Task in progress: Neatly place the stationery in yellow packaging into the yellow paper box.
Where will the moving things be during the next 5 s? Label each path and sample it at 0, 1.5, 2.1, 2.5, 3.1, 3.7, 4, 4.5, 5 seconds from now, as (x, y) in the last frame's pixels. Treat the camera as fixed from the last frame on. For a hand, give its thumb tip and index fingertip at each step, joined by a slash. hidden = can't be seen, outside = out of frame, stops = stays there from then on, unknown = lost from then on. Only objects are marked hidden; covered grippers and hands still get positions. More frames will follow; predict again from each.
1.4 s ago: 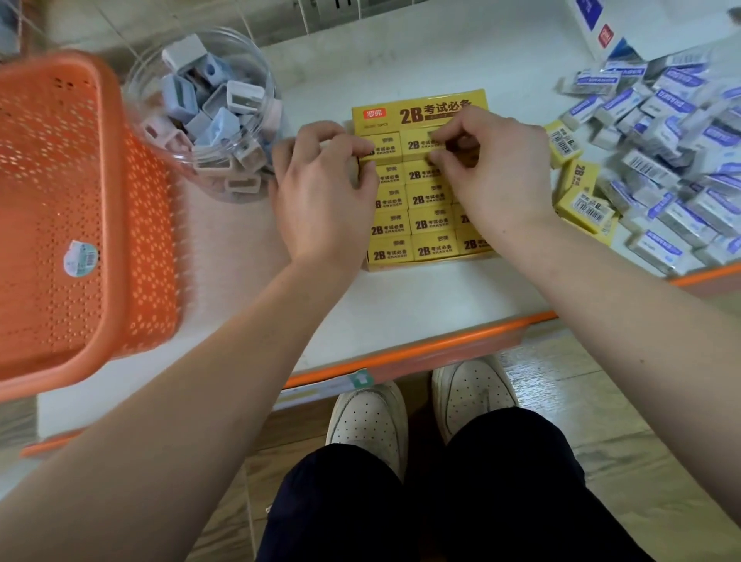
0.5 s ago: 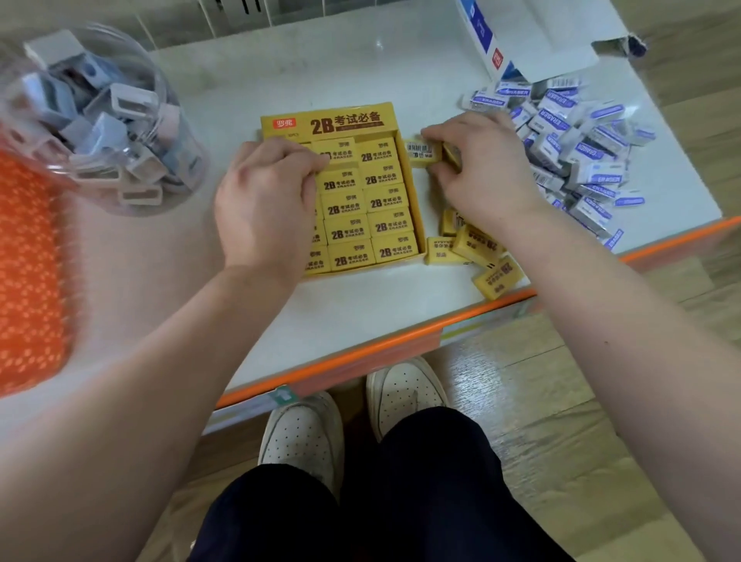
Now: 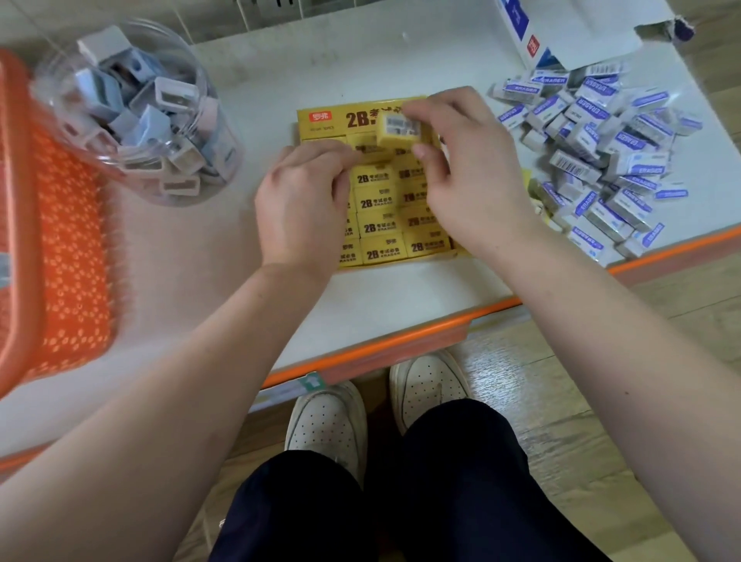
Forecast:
yellow 2B eraser: (399, 129) (411, 191) (418, 237) (426, 211) (404, 195) stops
yellow 2B eraser: (476, 247) (476, 247) (476, 247) hidden hidden (473, 245) (471, 227) (392, 229) (364, 254)
left hand: (341, 167)/(356, 153) (364, 175)/(367, 142) (361, 186)/(368, 161) (352, 232)/(357, 210) (354, 235)/(357, 209) (349, 232)/(356, 206) (349, 232)/(356, 206) (385, 266)/(373, 206) (372, 268)/(344, 244)
right hand: (425, 142)/(408, 104) (408, 193)/(381, 153) (423, 203)/(408, 184) (426, 217)/(414, 180) (402, 207)/(403, 163) (465, 258)/(452, 220) (459, 242)/(465, 218) (390, 253)/(377, 214) (476, 187)/(465, 180)

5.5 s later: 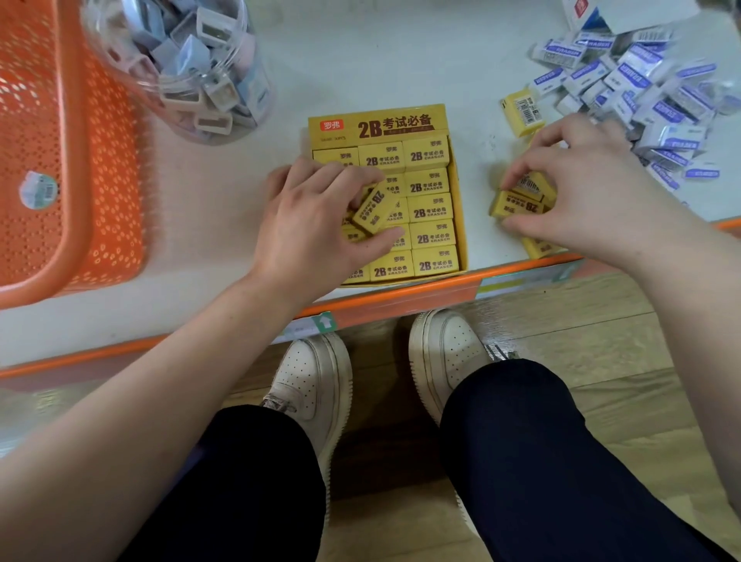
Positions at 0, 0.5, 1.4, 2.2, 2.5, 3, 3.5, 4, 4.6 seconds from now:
yellow 2B eraser: (375, 210) (379, 206) (369, 214) (338, 189) (346, 180) (361, 157) (353, 159) stops
yellow 2B eraser: (515, 206) (509, 163) (408, 216) (382, 182) (387, 178) (401, 158) stops
yellow 2B eraser: hidden hidden hidden (523, 183) (523, 183) (526, 182) (529, 180) (482, 129) (373, 136)
yellow 2B eraser: (553, 174) (553, 174) (553, 174) (553, 174) (553, 174) (553, 174) (558, 170) (568, 107) (414, 171)
left hand: (403, 223)/(380, 177) (370, 202)/(384, 165) (367, 222)/(362, 191) (337, 201)/(331, 168) (337, 192)/(334, 175) (347, 170)/(343, 147) (533, 180)/(551, 127) (480, 131)/(465, 97) (371, 156)/(365, 113)
right hand: (502, 217)/(499, 184) (488, 173)/(494, 138) (424, 219)/(387, 191) (392, 194)/(393, 165) (398, 189)/(396, 172) (430, 165)/(423, 138) (539, 191)/(555, 149) (561, 126)/(558, 88) (419, 188)/(417, 152)

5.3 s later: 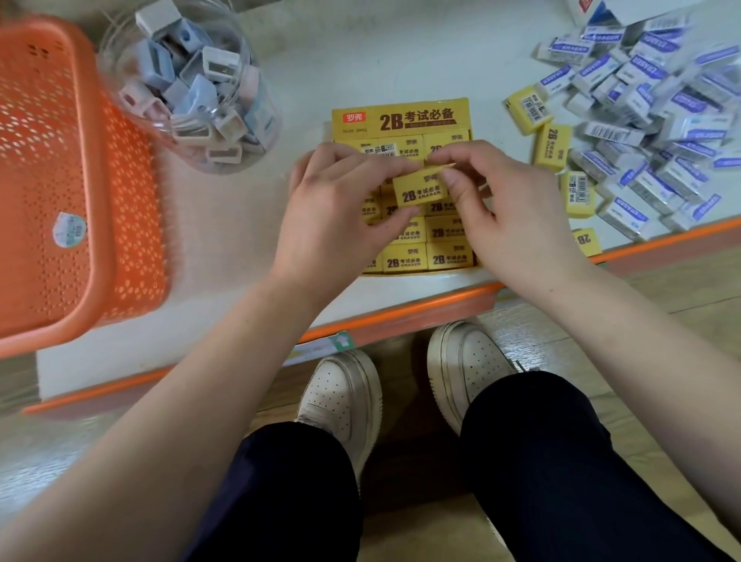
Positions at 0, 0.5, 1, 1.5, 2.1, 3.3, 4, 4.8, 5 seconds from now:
yellow 2B eraser: (380, 152) (380, 155) (380, 158) (405, 156) (413, 171) (359, 205) hidden hidden hidden
yellow 2B eraser: (421, 188) (456, 171) (448, 172) stops
yellow 2B eraser: (552, 146) (552, 146) (552, 146) (552, 146) (552, 146) (552, 146) (515, 145) (464, 143) (446, 148)
left hand: (420, 205)/(412, 163) (397, 188)/(389, 152) (377, 169)/(376, 134) (391, 171)/(391, 136) (406, 190)/(400, 148) (364, 217)/(358, 198) (397, 197)/(394, 141) (426, 182)/(424, 147) (428, 191)/(424, 144)
right hand: (444, 169)/(429, 150) (462, 183)/(462, 148) (452, 178)/(464, 161) (431, 182)/(426, 139) (429, 160)/(423, 138) (451, 186)/(432, 160) (510, 142)/(506, 110) (432, 164)/(452, 99) (441, 179)/(443, 98)

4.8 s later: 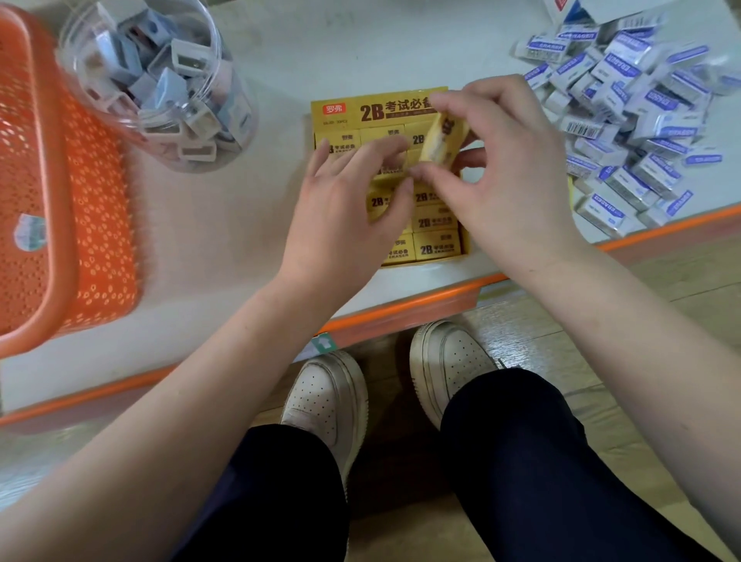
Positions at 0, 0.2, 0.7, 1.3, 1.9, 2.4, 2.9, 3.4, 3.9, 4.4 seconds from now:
yellow 2B eraser: (443, 139) (426, 145) (389, 153) (380, 150) (376, 163) (389, 181) (389, 192) (390, 190) (390, 190) hidden
yellow 2B eraser: (503, 102) (503, 102) (503, 102) (476, 116) (429, 157) (439, 160) (432, 188) (426, 190) (429, 185) (439, 182)
left hand: (406, 178)/(403, 143) (408, 188)/(404, 140) (380, 178)/(367, 142) (379, 171)/(358, 143) (343, 184)/(343, 149) (376, 189)/(386, 156) (377, 206)/(374, 171) (355, 208)/(352, 172) (377, 194)/(361, 153) (422, 213)/(415, 180)
right hand: (412, 161)/(430, 95) (422, 176)/(422, 93) (489, 131)/(481, 66) (491, 124)/(493, 101) (429, 171)/(422, 146) (451, 170)/(442, 139) (449, 193)/(432, 173) (440, 194)/(430, 192) (437, 191)/(428, 183) (542, 204)/(523, 159)

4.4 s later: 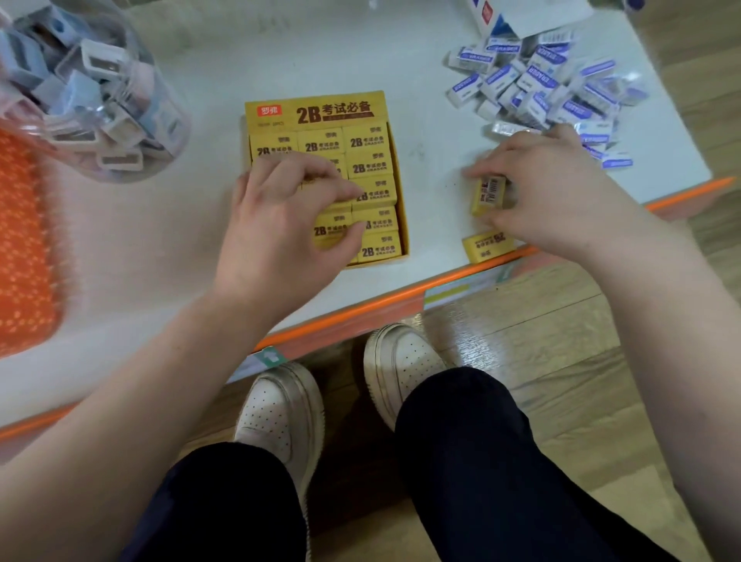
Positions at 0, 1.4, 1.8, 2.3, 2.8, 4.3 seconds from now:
yellow 2B eraser: (490, 193) (338, 194) (305, 187) (288, 179) (291, 178) (274, 200)
yellow 2B eraser: (490, 245) (467, 217) (337, 168) (339, 173) (341, 166) (339, 164)
left hand: (361, 220)/(354, 187) (348, 211)/(337, 166) (309, 206)/(302, 159) (292, 199)/(288, 155) (304, 190)/(297, 154) (318, 215)/(294, 155)
right hand: (479, 208)/(459, 165) (457, 230)/(451, 213) (351, 178)/(335, 134) (368, 194)/(366, 170) (360, 162)/(365, 159) (336, 181)/(339, 135)

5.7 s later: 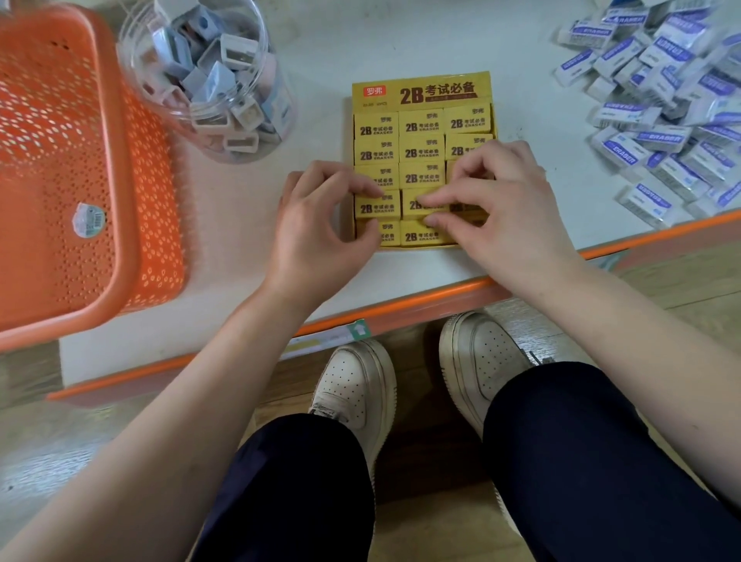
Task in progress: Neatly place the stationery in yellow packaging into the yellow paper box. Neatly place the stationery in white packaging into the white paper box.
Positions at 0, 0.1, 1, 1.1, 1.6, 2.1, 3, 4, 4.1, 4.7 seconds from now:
yellow paper display box: (424, 161) (424, 161) (424, 161) (426, 160) (375, 108) (361, 87) (363, 81) stops
yellow 2B eraser: (377, 204) (376, 202) (375, 192) (334, 137) stops
yellow 2B eraser: (423, 202) (421, 200) (421, 190) (378, 124) stops
pile of white packaged erasers: (658, 110) (658, 110) (658, 110) (658, 110) (658, 110) (658, 110) (658, 110) (658, 110) (663, 130) (655, 120)
left hand: (372, 216)/(374, 194) (373, 216)/(374, 189) (368, 213)/(373, 181) (370, 223)/(367, 183) (345, 211)/(316, 148) (337, 185)/(280, 118) unknown
right hand: (423, 214)/(419, 196) (419, 213)/(416, 194) (426, 210)/(431, 173) (423, 243)/(466, 180) (434, 169)/(446, 99) (431, 163)/(441, 64) unknown

